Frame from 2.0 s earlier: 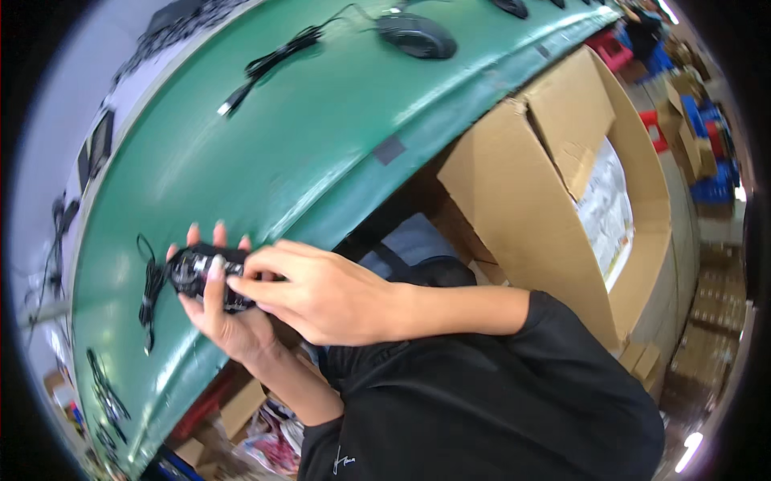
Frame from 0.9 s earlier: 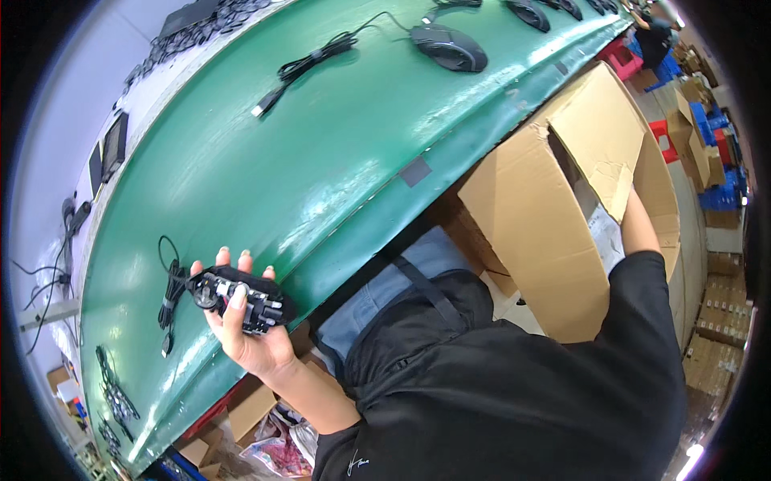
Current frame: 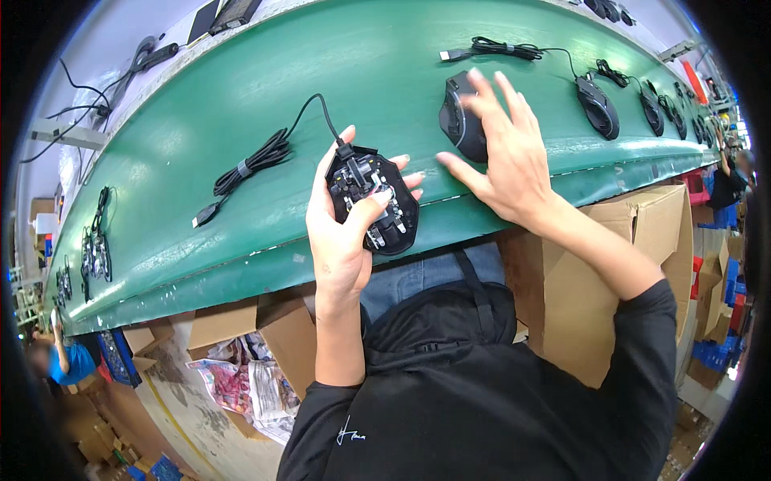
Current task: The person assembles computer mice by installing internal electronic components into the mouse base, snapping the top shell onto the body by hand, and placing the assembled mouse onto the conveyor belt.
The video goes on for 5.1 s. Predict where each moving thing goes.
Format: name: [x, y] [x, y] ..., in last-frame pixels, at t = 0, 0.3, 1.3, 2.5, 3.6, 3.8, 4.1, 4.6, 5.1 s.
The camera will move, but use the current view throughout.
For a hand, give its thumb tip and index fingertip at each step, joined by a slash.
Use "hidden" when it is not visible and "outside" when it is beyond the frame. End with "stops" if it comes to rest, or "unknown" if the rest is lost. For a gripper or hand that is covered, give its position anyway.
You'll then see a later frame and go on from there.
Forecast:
black wired mouse base: [371, 201] [369, 193] [356, 213] [383, 214] [401, 222] [407, 223] [411, 219] [416, 225] [512, 121]
black mouse top shell: [464, 117] [460, 103] [366, 193] [379, 185] [406, 232] [412, 233] [416, 230] [421, 231] [511, 114]
left hand: [388, 193]/[356, 133] [364, 176]/[355, 131] [335, 187]/[336, 131] [383, 206]/[335, 177] [382, 250]/[365, 198] [389, 254]/[373, 201] [374, 236]/[375, 193] [392, 234]/[381, 204] [317, 164]/[328, 137]
right hand: [451, 158]/[459, 112] [443, 118]/[466, 74] [382, 228]/[401, 139] [405, 212]/[408, 158] [429, 248]/[435, 191] [432, 245]/[437, 192] [436, 246]/[441, 191] [420, 246]/[427, 192] [527, 146]/[523, 121]

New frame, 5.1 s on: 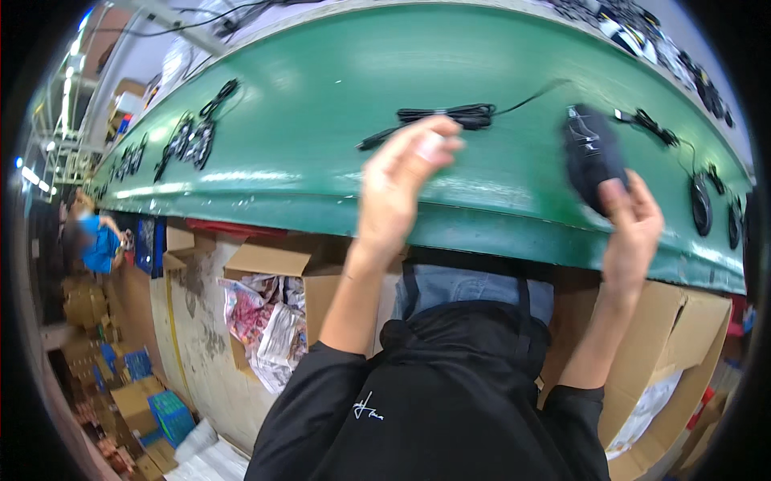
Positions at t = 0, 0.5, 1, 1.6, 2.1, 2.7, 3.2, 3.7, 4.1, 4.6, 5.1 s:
black wired mouse base: [594, 162] [646, 176] stops
black mouse top shell: [595, 156] [648, 174] stops
black wired mouse base: [202, 142] [233, 136] [372, 101] [447, 167] [446, 171] [442, 166] [439, 168] [434, 163] [438, 176] [466, 177] [465, 166]
left hand: [425, 137]/[439, 121] [251, 135]/[233, 139] [373, 166]/[382, 155] [409, 163]/[449, 125] [452, 174]/[420, 119] [445, 186]/[421, 115] [433, 208]/[423, 113] [448, 180]/[419, 112] [447, 180]/[433, 123] [484, 188]/[484, 130] [479, 167]/[483, 112]
right hand: [601, 190]/[604, 169] [659, 164]/[671, 159] [414, 112]/[400, 92] [472, 169]/[475, 154] [474, 175]/[480, 154] [460, 201]/[463, 179] [456, 207]/[460, 185] [452, 208]/[444, 174] [473, 169]/[475, 147] [473, 93]/[478, 85] [477, 99]/[455, 64]

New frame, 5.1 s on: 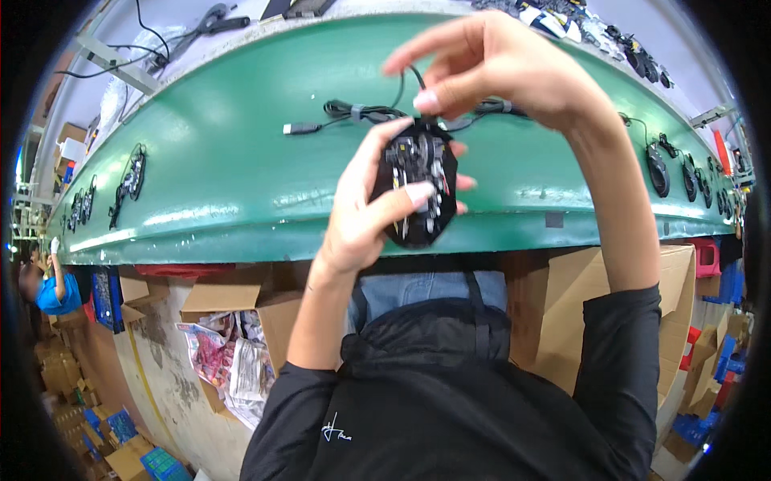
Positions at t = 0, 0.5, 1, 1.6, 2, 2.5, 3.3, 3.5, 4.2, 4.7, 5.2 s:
black wired mouse base: [417, 180] [424, 243] [420, 238] [422, 242] [419, 243] [418, 242] [423, 249] [424, 253] [414, 245] stops
left hand: [426, 175]/[424, 117] [411, 211]/[430, 194] [407, 202]/[427, 190] [407, 202]/[424, 193] [397, 207]/[421, 196] [404, 214]/[419, 199] [415, 212]/[426, 202] [418, 217]/[427, 206] [401, 209]/[414, 197] [393, 210]/[407, 197] [400, 214]/[408, 201]
right hand: [417, 104]/[393, 71] [439, 192]/[428, 176] [436, 180]/[426, 170] [427, 188]/[421, 172] [432, 187]/[417, 175] [441, 192]/[443, 172] [446, 189]/[453, 173] [455, 191]/[460, 175] [425, 185]/[418, 175] [412, 189]/[415, 179] [425, 187]/[414, 174]

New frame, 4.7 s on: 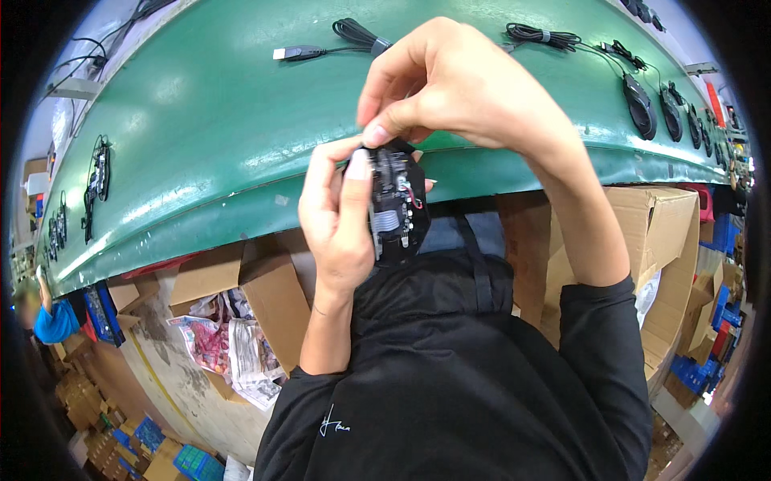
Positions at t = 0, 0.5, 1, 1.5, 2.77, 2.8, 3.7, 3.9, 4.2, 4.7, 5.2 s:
black wired mouse base: [392, 202] [396, 202] [395, 202] [399, 205] [402, 206] [402, 205] [400, 216] [401, 219] [401, 219] [408, 216] [405, 199]
left hand: [364, 159]/[381, 141] [373, 164]/[382, 145] [362, 166]/[372, 142] [381, 180]/[381, 148] [381, 184]/[377, 154] [380, 183]/[376, 153] [357, 175]/[379, 157] [363, 179]/[384, 161] [371, 187]/[382, 163] [392, 202]/[392, 166] [361, 146]/[388, 107]
right hand: [385, 131]/[387, 118] [402, 127]/[385, 112] [390, 133]/[372, 85] [407, 147]/[405, 137] [396, 140]/[395, 142] [398, 139]/[397, 140] [409, 143]/[399, 134] [410, 157]/[402, 141] [413, 164]/[404, 148] [444, 187]/[431, 154] [655, 274]/[657, 270]

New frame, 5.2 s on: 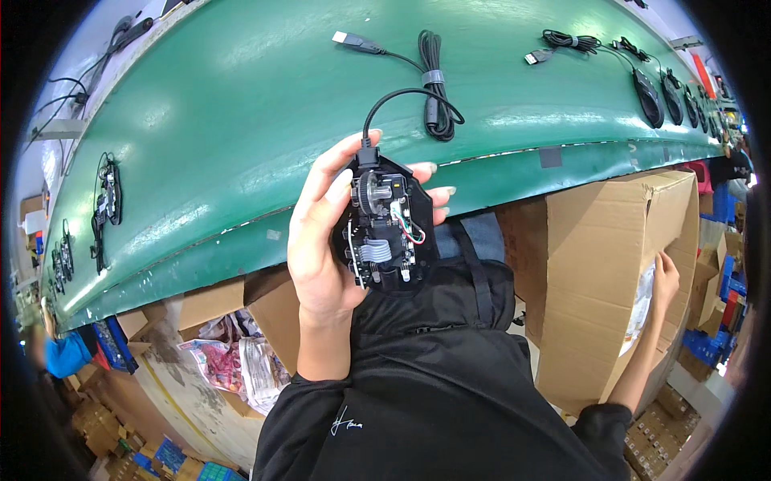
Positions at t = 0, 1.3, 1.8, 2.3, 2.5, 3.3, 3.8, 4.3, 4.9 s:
black wired mouse base: [385, 225] [376, 195] [389, 178] [324, 165] [331, 160] [343, 171] [344, 167] [351, 166] [359, 161]
black mouse top shell: hidden hidden hidden [464, 59] [464, 59] [464, 59] [507, 46] [359, 142] [349, 160]
left hand: [334, 179]/[361, 129] [315, 154]/[368, 123] [330, 135]/[384, 93] [263, 138]/[312, 91] [265, 138]/[306, 92] [274, 144]/[328, 94] [272, 137]/[332, 90] [275, 135]/[330, 96] [297, 129]/[347, 77]
right hand: [659, 257]/[661, 253] [670, 230]/[663, 223] [719, 229]/[728, 202] [475, 62]/[450, 34] [350, 133]/[366, 91] [465, 50]/[489, 49] [503, 41]/[525, 26] [392, 143]/[400, 51] [375, 197]/[352, 126]

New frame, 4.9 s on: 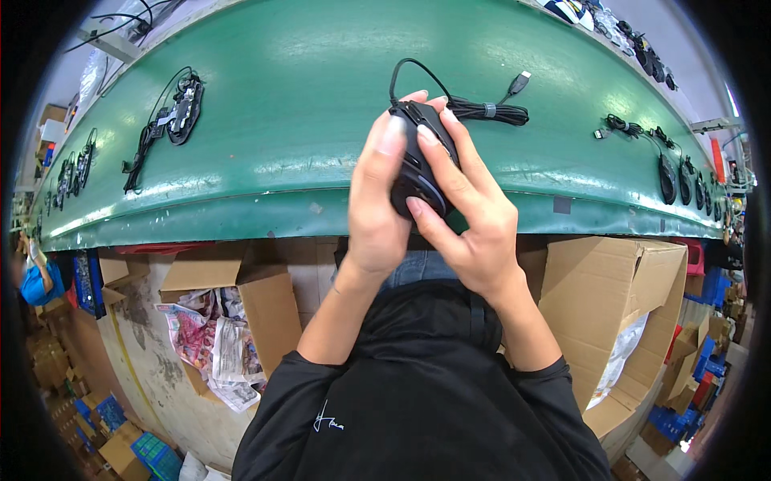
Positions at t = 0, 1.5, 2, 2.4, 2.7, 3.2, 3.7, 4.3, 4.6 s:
black wired mouse base: [416, 165] [435, 202] [448, 197] [449, 172] [464, 209] [468, 217] [478, 216] [478, 214] [654, 67]
black mouse top shell: [426, 156] [457, 182] [470, 173] [477, 149] [492, 201] [488, 230] [496, 232] [495, 230] [666, 64]
left hand: [378, 120]/[422, 94] [435, 227]/[421, 154] [430, 184]/[412, 131] [435, 154]/[412, 112] [432, 170]/[441, 131] [454, 256]/[455, 195] [476, 250]/[472, 188] [488, 215]/[480, 180] [506, 124]/[501, 84]
right hand: [415, 201]/[422, 134] [492, 217]/[471, 158] [444, 217]/[481, 155] [451, 195]/[482, 147] [492, 235]/[491, 203] [478, 256]/[508, 203] [482, 256]/[511, 205] [485, 251]/[509, 195] [688, 74]/[667, 54]

